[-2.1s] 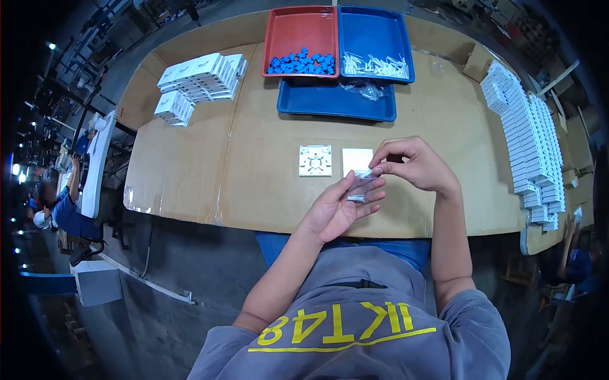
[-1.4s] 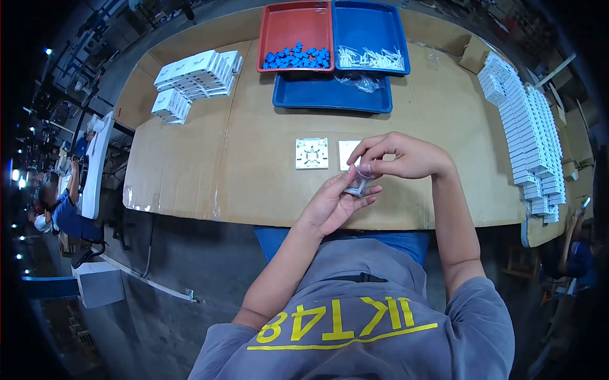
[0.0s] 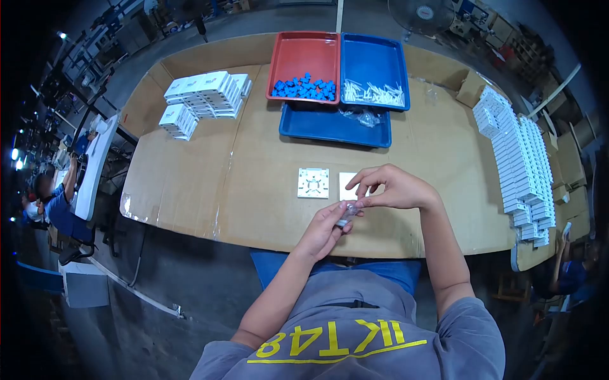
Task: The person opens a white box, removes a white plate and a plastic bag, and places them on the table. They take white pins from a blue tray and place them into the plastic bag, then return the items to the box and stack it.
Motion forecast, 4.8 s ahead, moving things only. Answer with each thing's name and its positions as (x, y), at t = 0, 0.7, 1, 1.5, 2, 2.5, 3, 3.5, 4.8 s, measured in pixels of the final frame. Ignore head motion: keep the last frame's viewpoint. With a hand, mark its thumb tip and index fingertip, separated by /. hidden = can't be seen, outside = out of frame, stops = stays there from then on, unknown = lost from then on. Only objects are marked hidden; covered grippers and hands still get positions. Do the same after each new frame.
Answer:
white plastic pin: hidden hidden hidden (399, 96) (360, 190) (356, 201) (351, 201) (345, 202) hidden
left hand: (341, 200)/(358, 204) (333, 203)/(352, 206) (330, 200)/(350, 202) (329, 201)/(350, 201) (333, 202)/(354, 205) (340, 203)/(355, 207) (341, 202)/(353, 209) (343, 202)/(354, 206) (332, 204)/(333, 200)
right hand: (360, 204)/(360, 201) (405, 94)/(405, 93) (403, 92)/(403, 92) (401, 95)/(400, 91) (370, 189)/(369, 186) (356, 206)/(354, 202) (352, 209)/(349, 207) (355, 205)/(354, 203) (347, 203)/(346, 200)

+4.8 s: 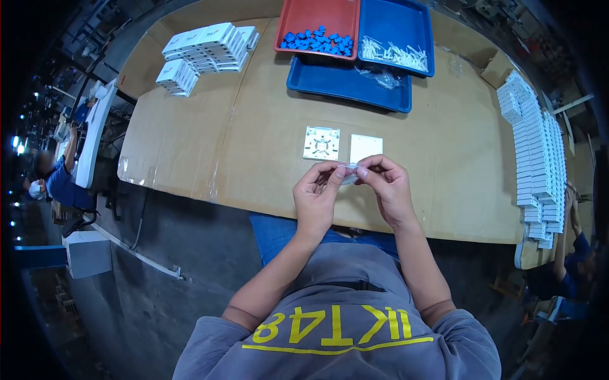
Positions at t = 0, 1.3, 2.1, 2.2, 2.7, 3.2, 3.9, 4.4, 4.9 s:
small clear plastic bag: (349, 175) (352, 175) (348, 180) (349, 182) (356, 181) (349, 177) (347, 182) (334, 184) (343, 171)
left hand: (342, 170)/(343, 166) (348, 174)/(347, 168) (340, 172)/(347, 176) (341, 178)/(349, 180) (340, 178)/(341, 175) (341, 188)/(340, 171) (347, 192)/(344, 169) (340, 191)/(338, 171) (331, 172)/(333, 164)
right hand: (360, 171)/(359, 167) (356, 173)/(356, 169) (360, 181)/(359, 175) (362, 182)/(358, 176) (357, 189)/(351, 168) (358, 181)/(357, 160) (362, 182)/(361, 176) (350, 185)/(347, 179) (354, 174)/(353, 166)

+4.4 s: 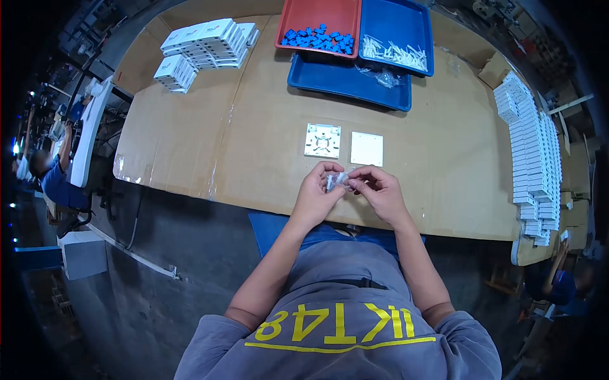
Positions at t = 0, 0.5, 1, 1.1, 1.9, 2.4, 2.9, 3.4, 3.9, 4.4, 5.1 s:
small clear plastic bag: (337, 180) (346, 168) (349, 164) (349, 168) (352, 167) (353, 175) (346, 174) (344, 175) (345, 171) (342, 170) (330, 159)
left hand: (343, 188)/(340, 168) (334, 169)/(336, 161) (334, 166)/(337, 160) (334, 165)/(336, 159) (344, 176)/(342, 168) (344, 174)/(347, 168) (338, 168)/(339, 163) (338, 167)/(338, 166) (340, 171)/(338, 168) (330, 173)/(325, 169) (326, 164)/(325, 150)
right hand: (353, 182)/(350, 176) (356, 171)/(356, 163) (354, 172)/(355, 159) (353, 173)/(354, 157) (356, 170)/(356, 157) (352, 176)/(350, 171) (354, 170)/(352, 163) (350, 175)/(349, 167) (354, 171)/(352, 164) (353, 173)/(352, 158) (342, 159)/(339, 151)

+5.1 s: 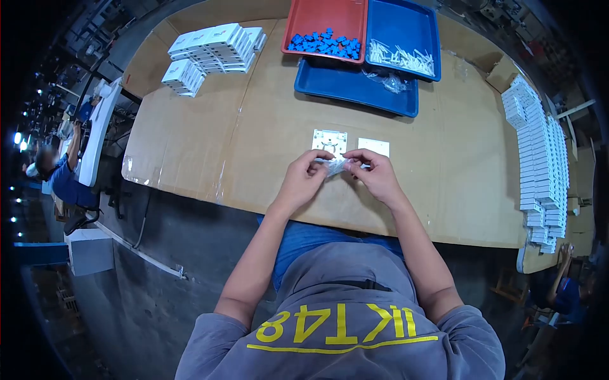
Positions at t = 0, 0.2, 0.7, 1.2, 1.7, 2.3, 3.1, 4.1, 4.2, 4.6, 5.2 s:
small clear plastic bag: (335, 166) (336, 156) (331, 146) (328, 147) (329, 150) (325, 148) (322, 145) (326, 146) (327, 148) (332, 185) (325, 190)
white square box base: (329, 145) (329, 145) (329, 145) (329, 145) (329, 145) (329, 145) (327, 147) (329, 148) (329, 149) (333, 180) (332, 181)
small blue plastic connector: hidden hidden hidden hidden hidden hidden hidden (350, 21) (368, 31) (384, 152) (329, 172)
left hand: (331, 171)/(331, 156) (333, 165)/(334, 151) (323, 149)/(325, 141) (320, 149)/(320, 143) (323, 166)/(321, 154) (321, 166)/(316, 155) (322, 164)/(312, 129) (322, 166)/(314, 132) (323, 167)/(315, 133) (324, 201)/(322, 160) (322, 203)/(312, 161)
right hand: (347, 166)/(345, 158) (346, 155)/(343, 145) (343, 149)/(343, 141) (339, 151)/(341, 148) (343, 149)/(343, 147) (342, 146)/(344, 148) (336, 34)/(334, 31) (355, 33)/(356, 27) (372, 46)/(374, 40) (392, 155)/(391, 146) (330, 179)/(330, 165)

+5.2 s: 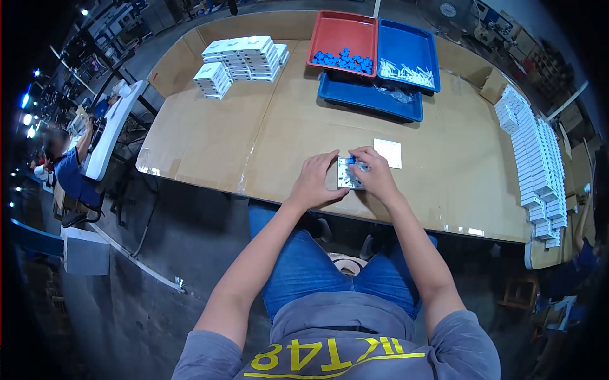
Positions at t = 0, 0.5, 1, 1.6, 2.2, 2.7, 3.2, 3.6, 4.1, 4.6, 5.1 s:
small clear plastic bag: (348, 177) hidden hidden (352, 170) (353, 168) (344, 195) (353, 204) (363, 217) stops
white square box base: (352, 174) (350, 173) (347, 172) (351, 170) (351, 169) (344, 196) (352, 204) (363, 217) (362, 221) (364, 219) (367, 219)
white square box lid: (387, 154) (387, 154) (387, 154) (384, 153) (389, 154) (394, 164) (429, 157) (383, 197) (365, 204) stops
small blue plastic connector: (352, 161) (347, 163) (343, 161) (344, 156) (346, 156) (360, 206) (367, 214) (378, 229) stops
left hand: (345, 190)/(337, 150) (344, 188)/(337, 151) (344, 186)/(339, 151) (341, 183)/(337, 151) (359, 184)/(339, 153) (321, 181)/(352, 179) (334, 189)/(366, 189) (346, 198)/(378, 204) (344, 201)/(372, 200) (347, 197)/(374, 200) (352, 197)/(376, 200)
right hand: (353, 167)/(353, 154) (344, 167)/(343, 157) (343, 172)/(343, 159) (377, 164)/(375, 147) (401, 157)/(403, 160) (391, 172)/(403, 156) (454, 151)/(425, 138) (390, 191)/(376, 182) (368, 209)/(359, 197) (368, 206)/(355, 199) (367, 202)/(358, 204)

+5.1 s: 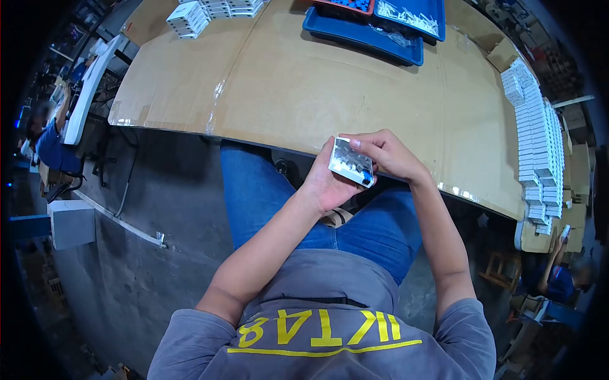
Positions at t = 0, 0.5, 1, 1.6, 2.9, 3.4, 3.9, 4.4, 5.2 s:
white square box base: (351, 163) (349, 167) (346, 173) (345, 168) (361, 148) (372, 165) (377, 179) (376, 179) (359, 169)
white square box lid: (354, 143) (354, 154) (358, 166) (355, 164) (358, 153) (371, 175) (377, 188) (375, 188) (358, 176)
small blue plastic connector: (366, 177) (368, 178) hidden hidden hidden (355, 164) (358, 180) (356, 179) hidden
left hand: (334, 135)/(363, 141) (332, 137)/(361, 142) (334, 138)/(361, 141) (334, 136)/(363, 138) (332, 142)/(335, 125) (366, 182)/(370, 154) (367, 195)/(378, 166) (369, 195)/(379, 164) (359, 183)/(362, 163)
right hand: (351, 142)/(341, 145) (351, 157)/(341, 141) (352, 188)/(348, 141) (348, 198)/(344, 141) (369, 170)/(375, 151) (371, 183)/(376, 160) (377, 197)/(382, 170) (375, 195)/(380, 171) (371, 183)/(375, 165)

